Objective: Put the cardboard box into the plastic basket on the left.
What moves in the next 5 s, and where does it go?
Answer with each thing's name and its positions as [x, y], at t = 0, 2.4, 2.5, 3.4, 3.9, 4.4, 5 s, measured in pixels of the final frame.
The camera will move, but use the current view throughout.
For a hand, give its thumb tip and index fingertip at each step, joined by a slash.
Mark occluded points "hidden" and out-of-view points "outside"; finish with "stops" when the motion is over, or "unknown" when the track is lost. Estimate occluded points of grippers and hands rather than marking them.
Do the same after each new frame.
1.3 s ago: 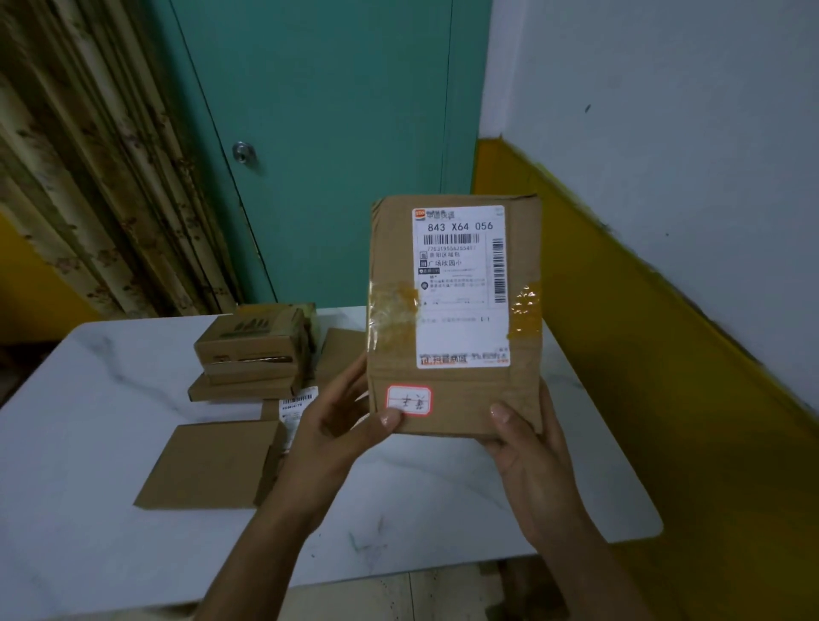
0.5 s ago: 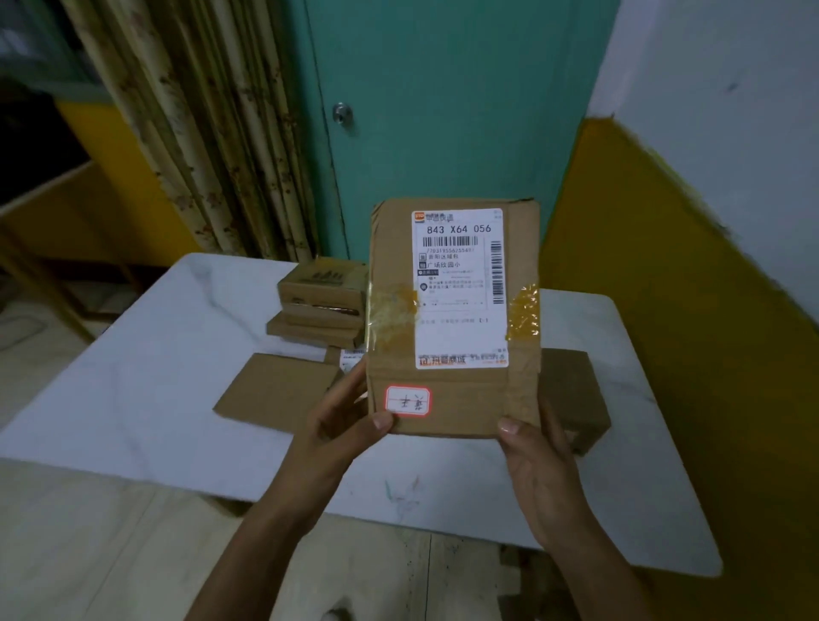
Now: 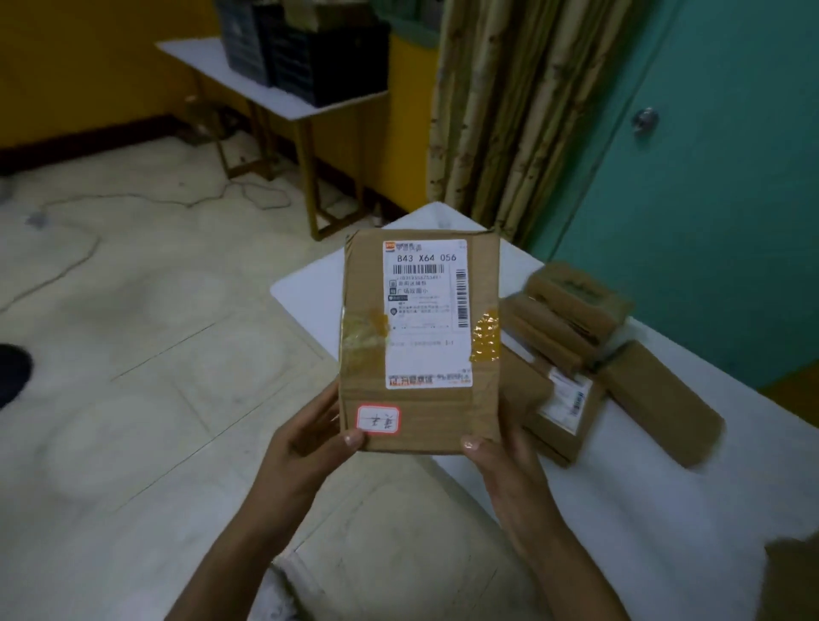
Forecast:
taped cardboard box with shipping label: [420, 341] [178, 42] [199, 35] outside outside outside outside
left hand: [370, 436]/[361, 376] [151, 21]/[157, 26] [179, 25]/[176, 24] outside outside outside outside
right hand: [458, 442]/[459, 384] [191, 45]/[215, 70] [209, 37]/[224, 57] outside outside outside outside

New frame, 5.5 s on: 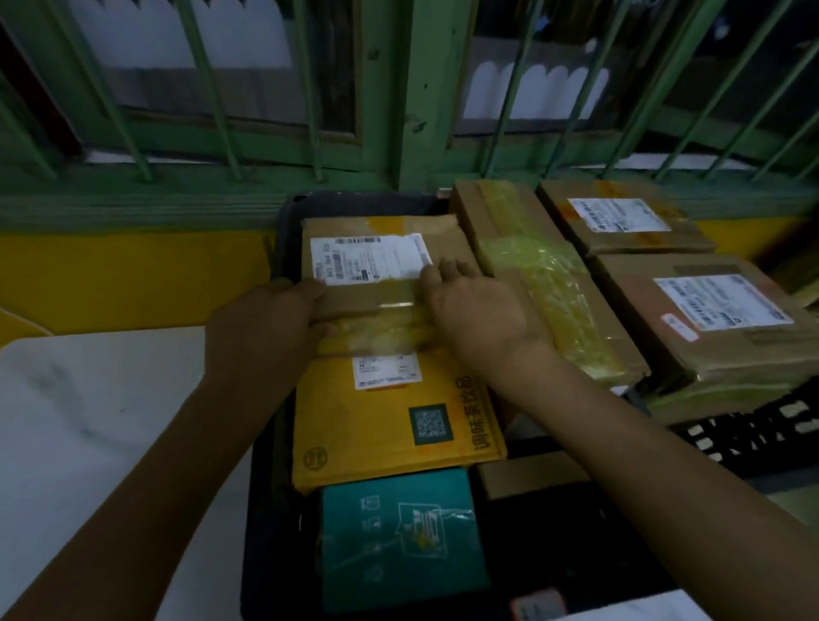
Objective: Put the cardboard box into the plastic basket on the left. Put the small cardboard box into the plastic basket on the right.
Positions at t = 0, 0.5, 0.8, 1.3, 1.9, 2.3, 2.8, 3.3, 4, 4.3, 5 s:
taped cardboard box with shipping label: [381, 282] [377, 232] [410, 238] hidden hidden hidden hidden hidden hidden hidden hidden
left hand: [326, 322]/[313, 301] [326, 249]/[323, 223] [374, 222]/[358, 188] outside outside unknown
right hand: [440, 299]/[431, 255] [426, 253]/[420, 209] [480, 253]/[484, 206] outside unknown

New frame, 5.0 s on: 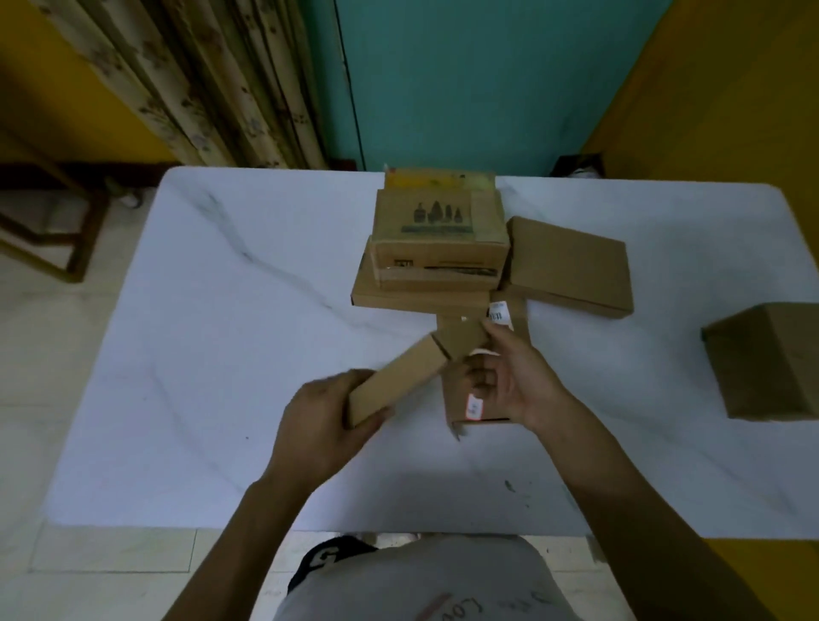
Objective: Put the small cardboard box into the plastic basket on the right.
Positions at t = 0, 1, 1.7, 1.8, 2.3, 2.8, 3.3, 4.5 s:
flat cardboard box with two red stickers: [412, 371] [284, 345] [314, 329] [303, 343] [16, 478] outside outside outside
left hand: [398, 417]/[382, 375] [133, 377]/[139, 330] [232, 471]/[197, 405] [226, 493]/[192, 427] outside outside outside outside
right hand: [479, 321]/[459, 340] [277, 400]/[253, 404] [311, 470]/[330, 415] [315, 481]/[328, 428] [22, 610]/[58, 555] outside outside outside

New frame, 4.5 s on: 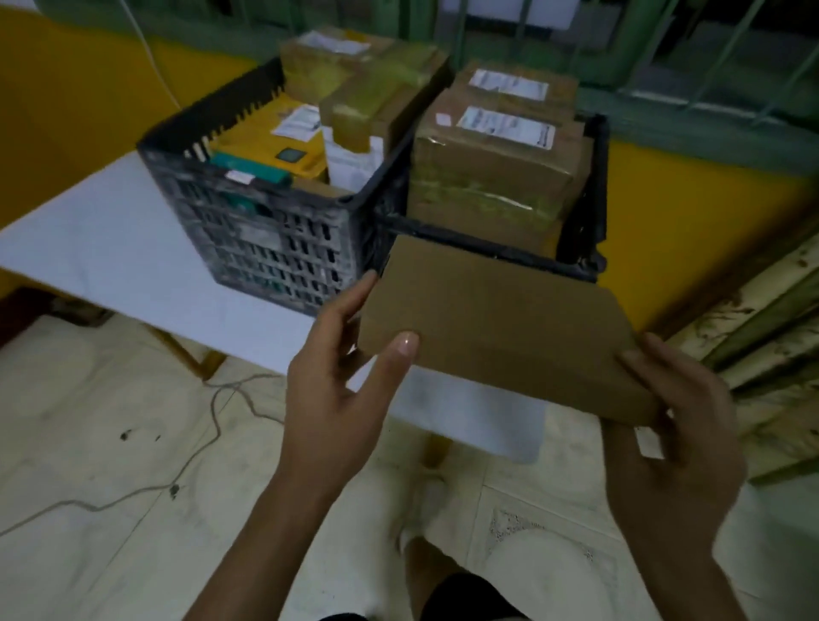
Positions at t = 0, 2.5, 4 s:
flat cardboard box with two red stickers: [505, 330] [433, 192] hidden
left hand: [411, 325]/[376, 269] [421, 158]/[402, 193] [708, 401]/[764, 416]
right hand: [611, 396]/[627, 351] [470, 192]/[467, 197] [712, 482]/[777, 485]

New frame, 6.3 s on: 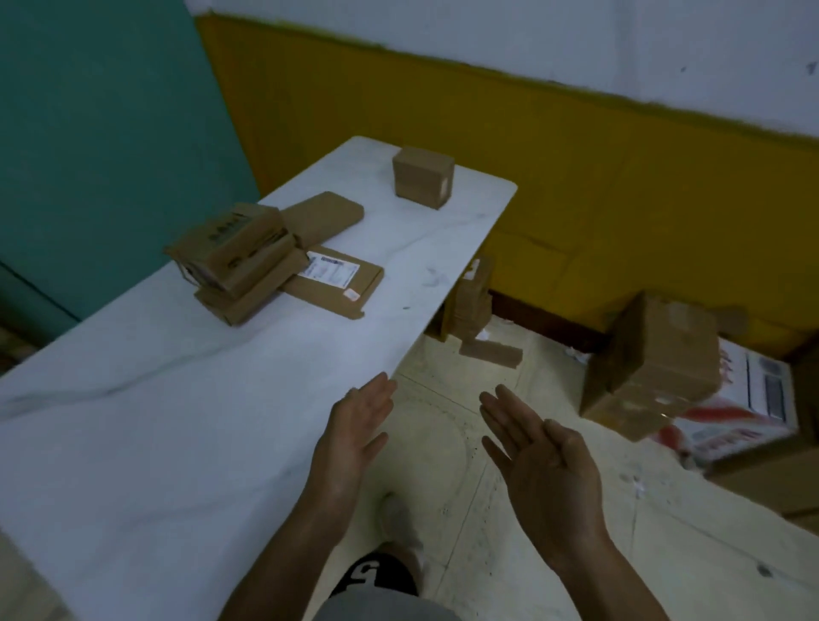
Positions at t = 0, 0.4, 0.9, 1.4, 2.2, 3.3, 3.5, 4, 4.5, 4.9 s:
flat cardboard box with one red sticker: [331, 278] [331, 278] [331, 278] [329, 257] [334, 215] [316, 207] [320, 215] [312, 385] outside outside
left hand: [363, 388]/[393, 377] [349, 247]/[375, 245] [314, 274]/[314, 276] [338, 248]/[329, 262] [357, 194]/[317, 202] [324, 206]/[290, 197] [325, 199]/[283, 205] [235, 448]/[222, 440] outside unknown
right hand: [543, 420]/[495, 391] [479, 262]/[439, 264] [388, 232]/[382, 251] [358, 219]/[356, 236] [359, 178]/[344, 177] [356, 188]/[331, 170] [371, 195]/[333, 185] [378, 311]/[317, 318] outside outside

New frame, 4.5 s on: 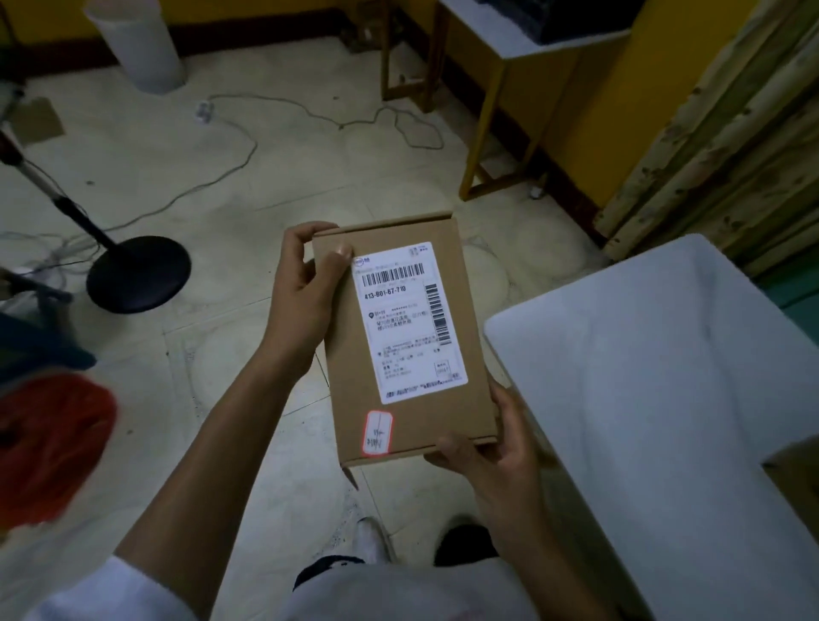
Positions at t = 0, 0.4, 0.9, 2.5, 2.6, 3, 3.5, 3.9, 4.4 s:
flat cardboard box with one red sticker: [404, 339] [333, 203] [309, 31] hidden outside outside outside outside outside
left hand: [343, 242]/[337, 227] [272, 151]/[258, 137] [257, 41]/[245, 42] outside outside outside outside outside outside
right hand: [439, 445]/[462, 375] [379, 248]/[407, 225] [322, 69]/[362, 26] unknown

